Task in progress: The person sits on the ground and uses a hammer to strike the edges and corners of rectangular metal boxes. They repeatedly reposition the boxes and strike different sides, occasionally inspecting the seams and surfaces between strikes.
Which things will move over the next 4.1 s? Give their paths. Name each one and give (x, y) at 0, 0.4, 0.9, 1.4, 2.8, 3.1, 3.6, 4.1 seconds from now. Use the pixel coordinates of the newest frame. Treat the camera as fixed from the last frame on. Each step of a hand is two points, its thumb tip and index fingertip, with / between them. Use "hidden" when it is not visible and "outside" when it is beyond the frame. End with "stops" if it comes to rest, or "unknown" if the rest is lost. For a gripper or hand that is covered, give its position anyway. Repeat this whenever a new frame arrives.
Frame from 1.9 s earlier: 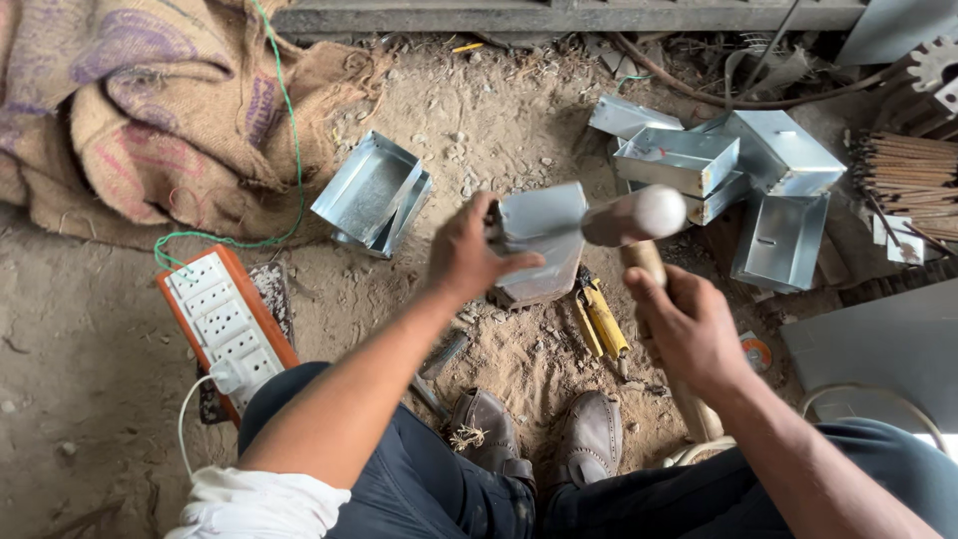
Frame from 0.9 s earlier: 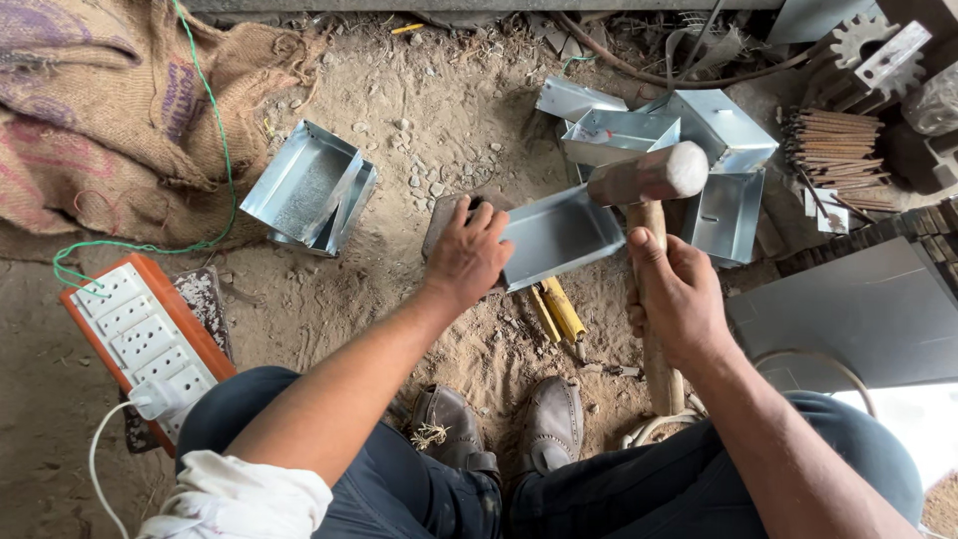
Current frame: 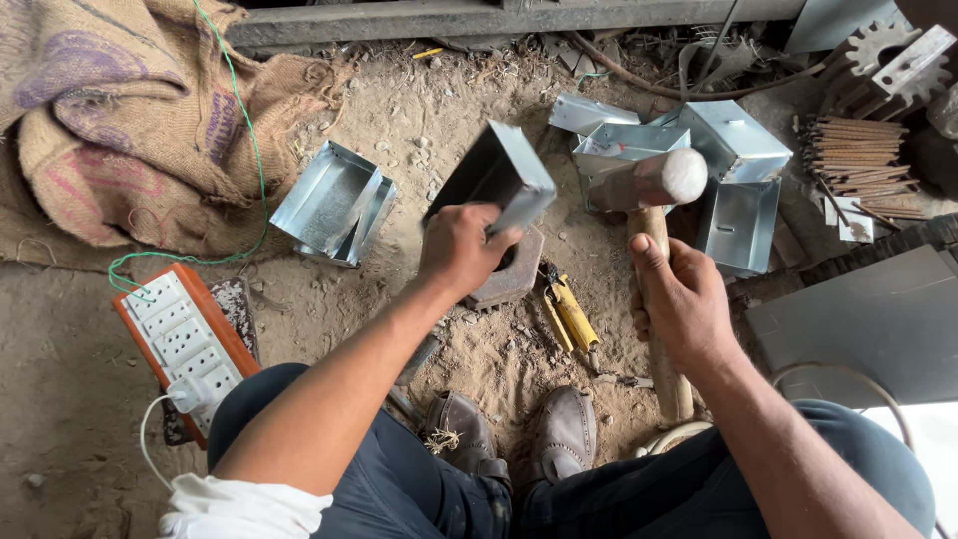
wooden-handled hammer: (648, 223) (616, 231) (581, 239) (565, 248) (578, 233) (570, 246) (568, 251) (562, 251)
rectangular sheet-metal box: (491, 186) (483, 220) stops
left hand: (513, 234)/(502, 225) (512, 258)/(507, 257) (512, 262)/(507, 268) (515, 263)/(502, 282) (514, 266)/(498, 288) (513, 267)/(505, 275) (517, 264)/(501, 283) (519, 262)/(500, 288)
right hand: (638, 237)/(637, 273) (607, 252)/(606, 279) (573, 265)/(581, 281) (557, 276)/(584, 301) (574, 258)/(582, 288) (556, 260)/(578, 277) (550, 266)/(579, 277) (549, 268)/(570, 281)

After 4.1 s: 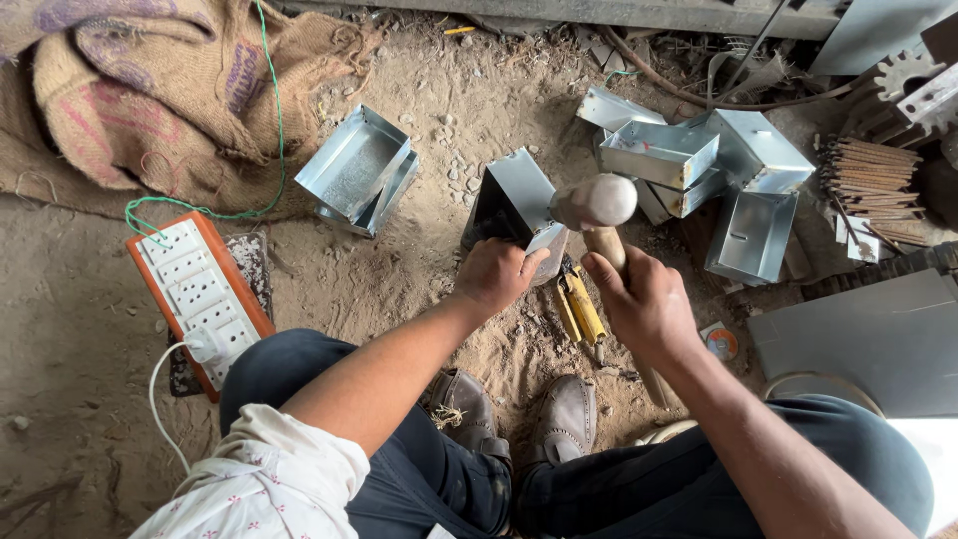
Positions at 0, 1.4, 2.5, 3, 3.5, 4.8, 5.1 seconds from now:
wooden-handled hammer: (602, 241) (580, 257) (627, 241) (620, 241) (601, 246) (709, 218) (706, 224)
rectangular sheet-metal box: (516, 210) (511, 208) (523, 212) (525, 211) (521, 212) (569, 220) (562, 225)
left hand: (546, 251)/(523, 274) (546, 254)/(528, 269) (549, 258)/(520, 269) (546, 258)/(522, 270) (550, 258)/(521, 274) (591, 262)/(573, 259) (588, 266)/(567, 267)
right hand: (588, 256)/(604, 272) (567, 280)/(588, 283) (609, 263)/(620, 284) (607, 256)/(616, 265) (593, 270)/(603, 280) (696, 233)/(688, 268) (692, 241)/(686, 274)

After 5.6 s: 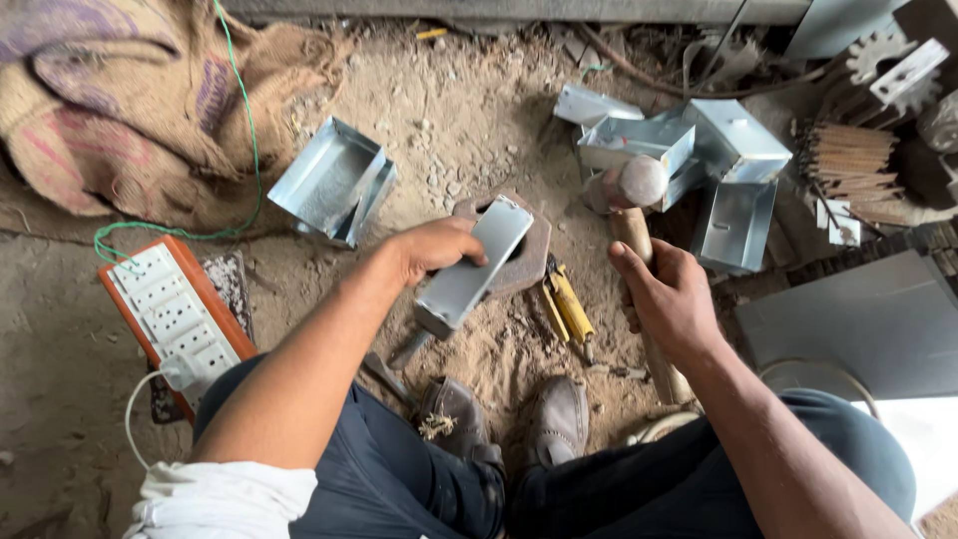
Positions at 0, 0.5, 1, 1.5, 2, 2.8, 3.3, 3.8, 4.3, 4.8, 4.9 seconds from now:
wooden-handled hammer: (629, 228) (612, 257) (559, 277) (558, 248) (569, 227) (544, 307) (589, 290) (583, 288) (619, 253) (599, 258) (581, 271)
rectangular sheet-metal box: (474, 265) (455, 260) (456, 260) (457, 262) (463, 263) (452, 212) (466, 239) (461, 237) (459, 236) (465, 240) (465, 241)
left hand: (488, 254)/(497, 248) (479, 261)/(469, 241) (479, 262)/(473, 237) (478, 264)/(470, 239) (480, 266)/(471, 240) (469, 221)/(455, 201) (490, 276)/(476, 274) (453, 207)/(461, 194) (471, 228)/(483, 198) (479, 227)/(478, 215) (481, 230)/(480, 214)
right hand: (616, 248)/(617, 271) (601, 263)/(603, 295) (551, 283)/(558, 300) (559, 263)/(564, 301) (562, 241)/(568, 274) (535, 317)/(549, 354) (584, 295)/(583, 329) (571, 297)/(577, 324) (616, 262)/(602, 289) (585, 264)/(585, 289) (577, 278)/(575, 288)

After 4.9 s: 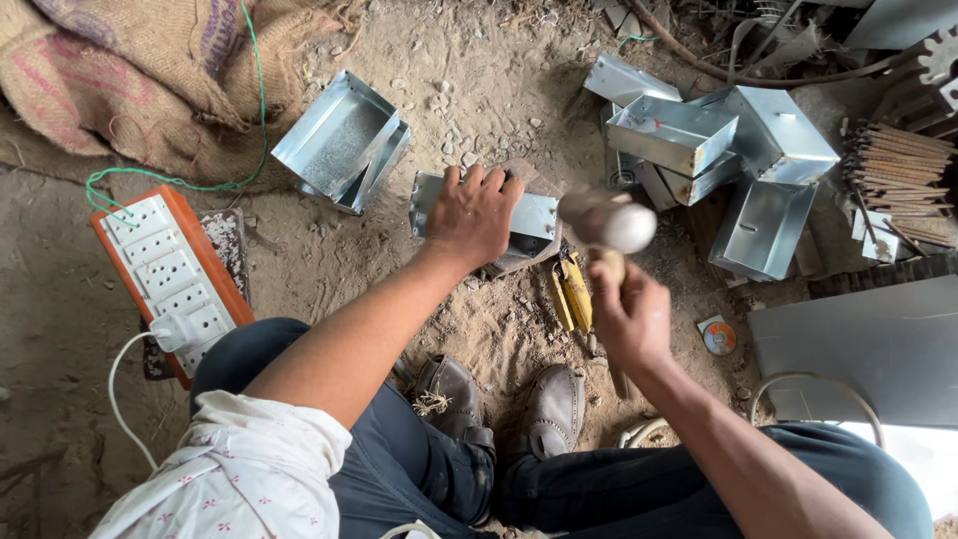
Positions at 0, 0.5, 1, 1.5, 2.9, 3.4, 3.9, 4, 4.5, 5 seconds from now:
wooden-handled hammer: (605, 259) (596, 251) (602, 240) (588, 239) (603, 219) (586, 250) (636, 230) (641, 227) (628, 233) (619, 239)
left hand: (502, 207)/(503, 190) (500, 208)/(503, 191) (502, 218)/(498, 198) (506, 224)/(506, 195) (506, 228)/(507, 209) (503, 223)/(510, 195) (511, 224)/(499, 168) (509, 201)/(480, 140) (511, 174)/(486, 183) (518, 179)/(505, 187)
right hand: (600, 266)/(595, 276) (588, 260)/(587, 289) (594, 246)/(594, 282) (586, 247)/(585, 281) (593, 232)/(598, 271) (585, 261)/(585, 289) (631, 240)/(622, 276) (635, 236)/(626, 275) (625, 241)/(618, 282) (616, 254)/(606, 283)

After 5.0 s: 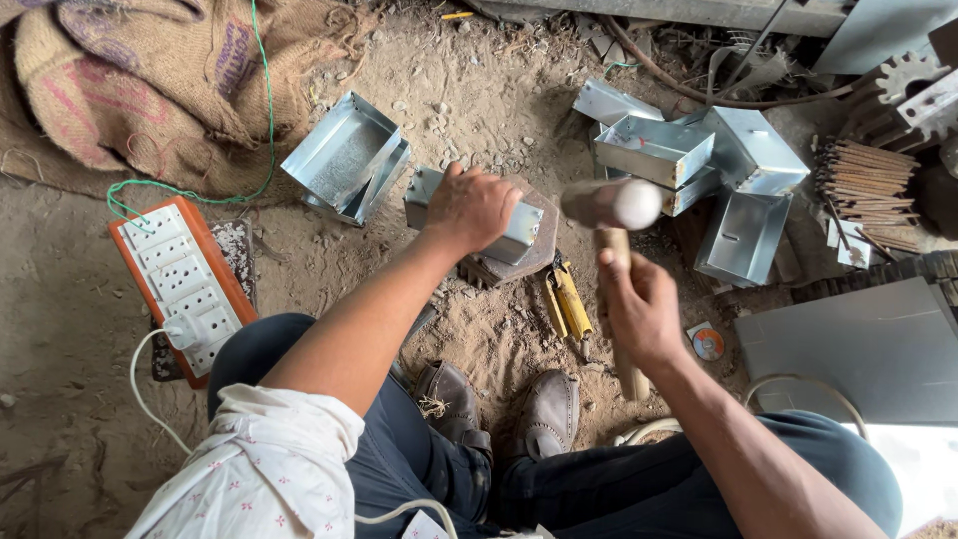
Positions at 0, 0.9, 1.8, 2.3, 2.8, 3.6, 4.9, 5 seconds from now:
wooden-handled hammer: (611, 243) hidden hidden hidden hidden (632, 235) (682, 231) (677, 238)
rectangular sheet-metal box: (474, 216) (510, 198) hidden hidden (533, 215) (496, 233) (541, 195) (539, 195)
left hand: (515, 191)/(502, 199) (540, 185)/(535, 182) unknown

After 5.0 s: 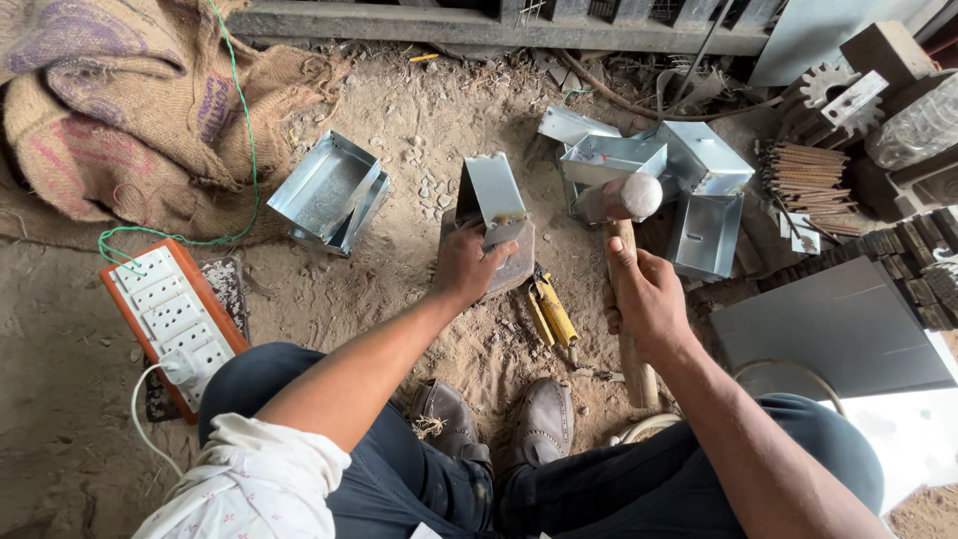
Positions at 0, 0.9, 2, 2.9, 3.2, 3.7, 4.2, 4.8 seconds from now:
wooden-handled hammer: (620, 234) (603, 237) (619, 219) (598, 230) (556, 244) (563, 241) (538, 254) (571, 240)
rectangular sheet-metal box: (493, 205) (493, 224) stops
left hand: (512, 244)/(508, 235) (519, 256)/(511, 267) (518, 260)/(510, 262) (513, 263)/(499, 277) (509, 262)/(501, 269) (508, 265)/(502, 265) (506, 266)/(499, 278) (507, 268)/(497, 278)
right hand: (617, 241)/(611, 277) (596, 250)/(589, 274) (607, 235)/(604, 265) (593, 247)/(592, 277) (558, 262)/(565, 296) (564, 258)/(568, 293) (538, 271)/(550, 297) (568, 257)/(571, 286)

